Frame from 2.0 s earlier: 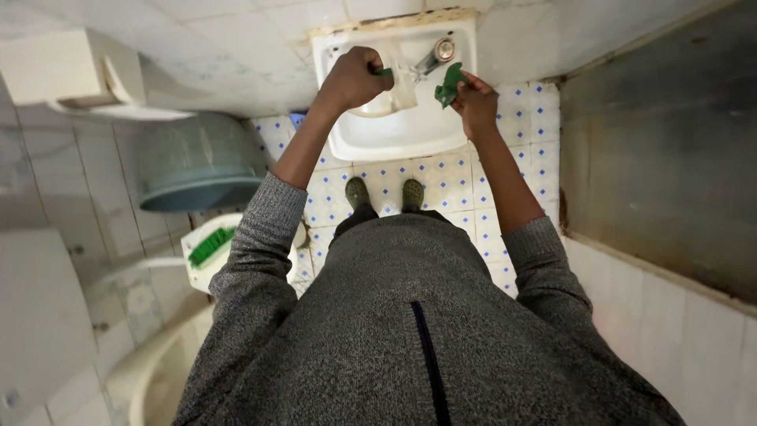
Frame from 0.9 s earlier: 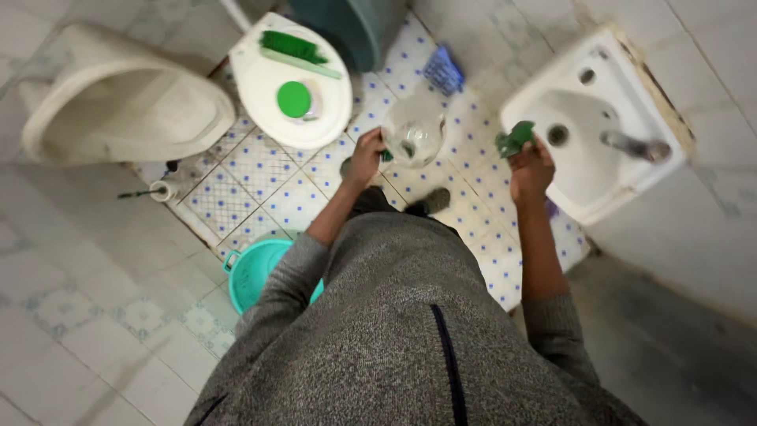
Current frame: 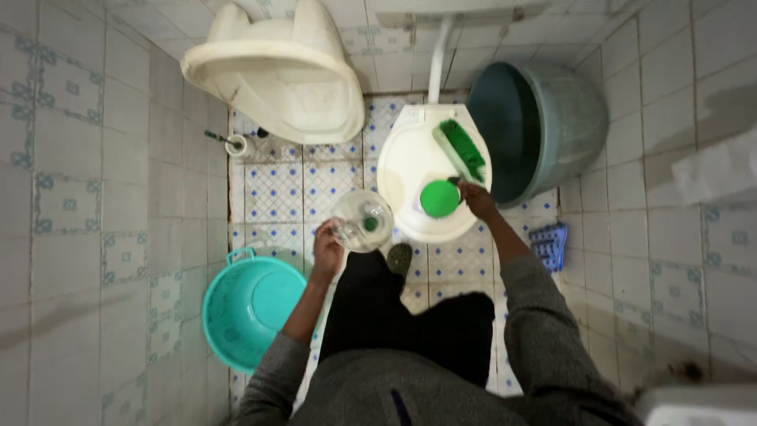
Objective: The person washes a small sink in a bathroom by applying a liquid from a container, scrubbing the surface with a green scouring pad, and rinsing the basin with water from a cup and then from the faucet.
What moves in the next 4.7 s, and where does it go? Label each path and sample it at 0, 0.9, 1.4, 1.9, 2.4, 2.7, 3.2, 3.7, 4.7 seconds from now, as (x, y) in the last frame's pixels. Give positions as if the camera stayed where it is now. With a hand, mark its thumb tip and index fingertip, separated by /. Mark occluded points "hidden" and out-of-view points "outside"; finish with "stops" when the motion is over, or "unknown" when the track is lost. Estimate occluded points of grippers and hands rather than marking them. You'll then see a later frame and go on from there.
clear plastic jug with green handle: (361, 220) (418, 187) (586, 280) outside outside outside outside outside outside
green scrub brush: (460, 149) (485, 152) (589, 389) outside outside outside outside outside outside
left hand: (336, 239)/(346, 226) (388, 202)/(402, 190) (573, 270)/(588, 279) outside outside outside outside outside outside
right hand: (461, 186)/(454, 177) (492, 178)/(498, 177) outside outside outside outside outside outside outside

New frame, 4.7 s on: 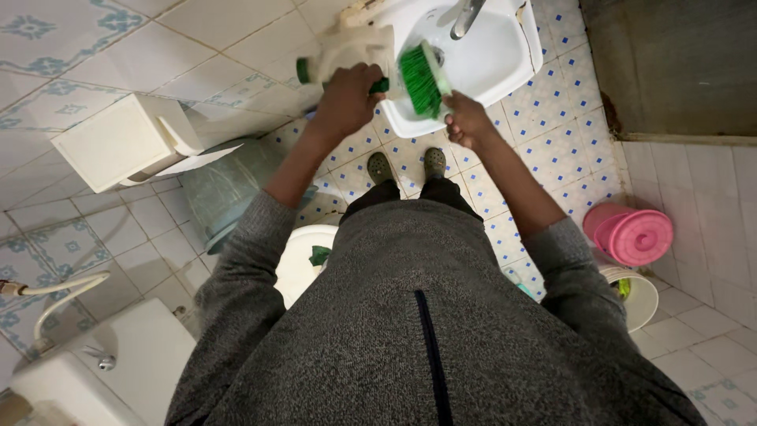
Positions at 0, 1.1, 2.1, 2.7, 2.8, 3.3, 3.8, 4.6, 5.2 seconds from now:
clear plastic jug with green handle: (352, 57) (337, 215) (331, 354) (318, 312) stops
green scrub brush: (422, 79) (411, 125) (287, 281) (286, 281) (289, 278) stops
left hand: (380, 94)/(375, 83) (355, 247)/(354, 248) (341, 358)/(343, 361) (333, 314)/(329, 320) (332, 314)/(327, 320) (332, 314)/(328, 327) (356, 313)/(354, 331) (439, 305)/(444, 312) (469, 301)/(469, 300)
right hand: (446, 102)/(442, 94) (454, 160)/(447, 123) (302, 288)/(288, 274) (304, 270)/(293, 272) (305, 265)/(296, 266) (320, 266)/(314, 269) (322, 265)/(312, 272) (324, 280)/(319, 279) (330, 285)/(328, 282)

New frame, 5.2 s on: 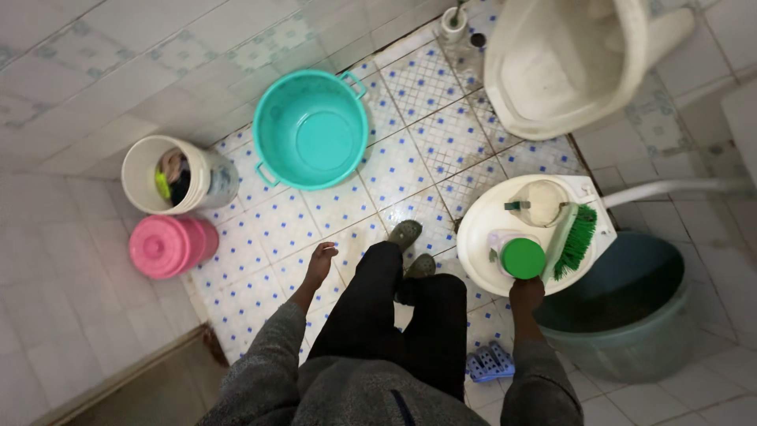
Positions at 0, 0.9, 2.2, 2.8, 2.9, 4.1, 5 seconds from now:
green scouring pad: hidden hidden hidden (429, 197) (409, 171) (280, 98) (317, 125)
left hand: (337, 247)/(337, 242) (291, 227)/(291, 223) (399, 205)/(421, 185) (372, 168)/(389, 157) (335, 161)/(351, 146) (235, 156)/(247, 150) (267, 163)/(268, 164)
right hand: (522, 270)/(524, 272) (494, 265)/(503, 260) (504, 272)/(503, 272) (438, 206)/(439, 204) (419, 180)/(417, 177) (280, 86)/(273, 87) (310, 109)/(307, 115)

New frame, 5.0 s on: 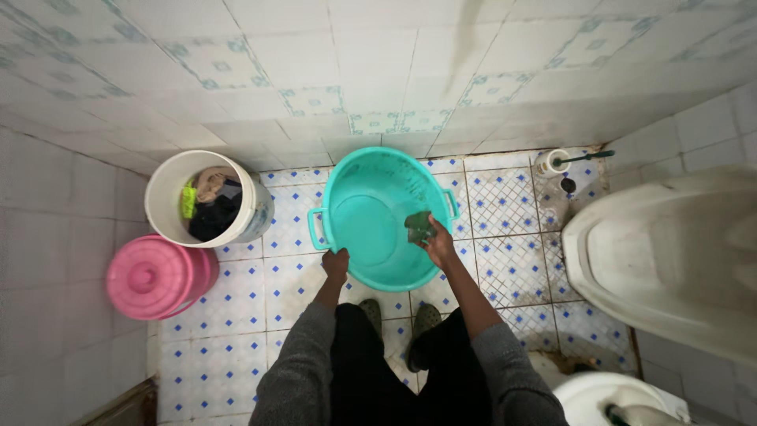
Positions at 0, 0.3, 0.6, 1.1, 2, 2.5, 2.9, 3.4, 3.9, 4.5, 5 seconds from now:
green scouring pad: (419, 226) (417, 253) (407, 326) (530, 320) (565, 280) (373, 311) (291, 308) (416, 247) (439, 253) (324, 313) (302, 310)
turquoise plastic basin with handles: (383, 219) (385, 223) (417, 237) (543, 235) (568, 251) (462, 227) (419, 222) (388, 258) (394, 265) (406, 232) (382, 208)
left hand: (347, 247)/(347, 247) (333, 267)/(333, 270) (331, 332)/(329, 324) (378, 358)/(373, 340) (370, 385)/(357, 397) (266, 393)/(257, 423) (234, 416)/outside outside outside (216, 369)/(214, 372) (213, 358)/(185, 317)
right hand: (431, 216)/(421, 217) (420, 240)/(417, 242) (400, 339)/(414, 316) (536, 347)/(526, 312) (514, 320)/(535, 275) (359, 347)/(359, 302) (291, 350)/(295, 306) (386, 284)/(405, 237) (413, 297)/(421, 254) (319, 336)/(322, 302) (301, 335)/(297, 300)

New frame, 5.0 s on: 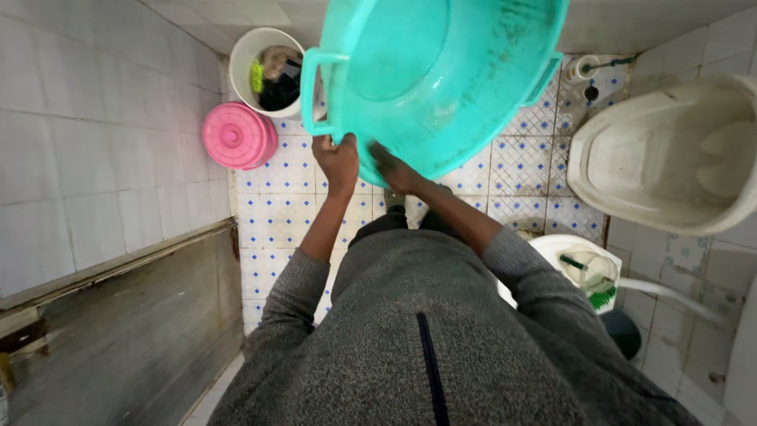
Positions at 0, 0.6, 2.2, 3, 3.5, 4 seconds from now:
green scouring pad: (373, 147) (368, 118) hidden (496, 87) (492, 97) (492, 97)
turquoise plastic basin with handles: (438, 71) (459, 74) (426, 84) (430, 75) (414, 83) (428, 79)
left hand: (352, 138)/(340, 117) (370, 156)/(362, 139) (350, 75)/(350, 46) (338, 71)/(329, 63) (369, 107)/(367, 89) (393, 132)/(388, 133)
right hand: (374, 158)/(369, 140) (401, 63)/(348, 71) (464, 58)/(476, 14) (501, 101)/(494, 82) (532, 71)/(530, 67) (531, 30)/(517, 31)

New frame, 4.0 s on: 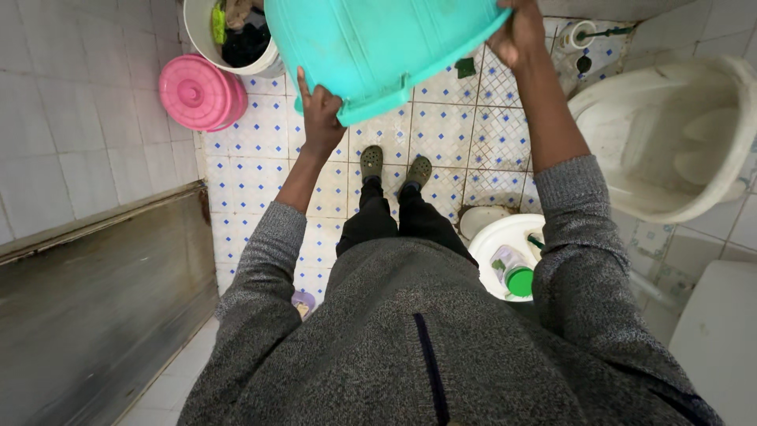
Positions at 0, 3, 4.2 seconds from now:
turquoise plastic basin with handles: (384, 45) (473, 53) (479, 18)
left hand: (345, 106)/(337, 107) (373, 128)/(369, 117) (369, 105)/(364, 92)

